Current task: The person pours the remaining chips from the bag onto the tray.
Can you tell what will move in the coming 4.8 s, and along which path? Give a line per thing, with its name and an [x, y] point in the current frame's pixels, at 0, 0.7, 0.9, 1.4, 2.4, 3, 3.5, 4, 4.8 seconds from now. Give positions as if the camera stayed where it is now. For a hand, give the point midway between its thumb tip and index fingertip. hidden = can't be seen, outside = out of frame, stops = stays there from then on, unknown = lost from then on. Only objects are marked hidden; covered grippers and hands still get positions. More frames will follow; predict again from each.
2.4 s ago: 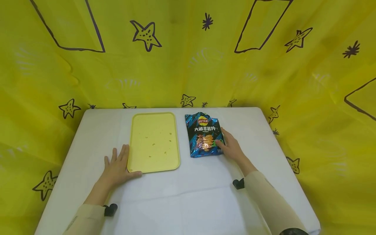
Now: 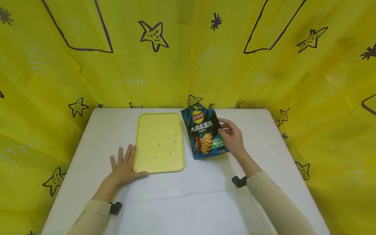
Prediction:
blue chip bag: [203, 132] [194, 130] [190, 132] [184, 134] [180, 132] [181, 131] [182, 131] [176, 133] [171, 138]
right hand: [222, 124] [208, 123] [203, 123] [194, 122] [180, 120] [178, 118] [175, 120] [168, 123] [165, 131]

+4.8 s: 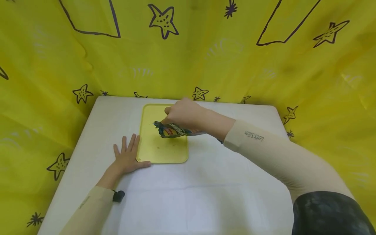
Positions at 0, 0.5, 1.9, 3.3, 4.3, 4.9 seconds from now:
blue chip bag: [177, 131] [175, 130] [167, 130] [171, 126] [178, 127] [179, 124]
right hand: [171, 123] [171, 124] [164, 125] [170, 123] [171, 114] [167, 110]

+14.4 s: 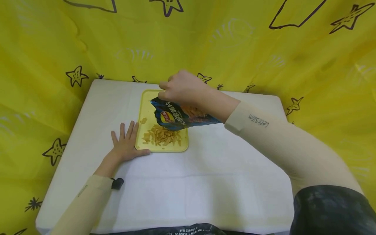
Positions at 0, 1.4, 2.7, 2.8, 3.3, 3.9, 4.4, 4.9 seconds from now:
blue chip bag: [182, 114] [186, 118] [184, 117] [186, 117] [203, 115] [202, 124] [200, 122] [214, 122]
right hand: [170, 96] [175, 96] [176, 95] [177, 95] [199, 94] [225, 109] [229, 121] [239, 128]

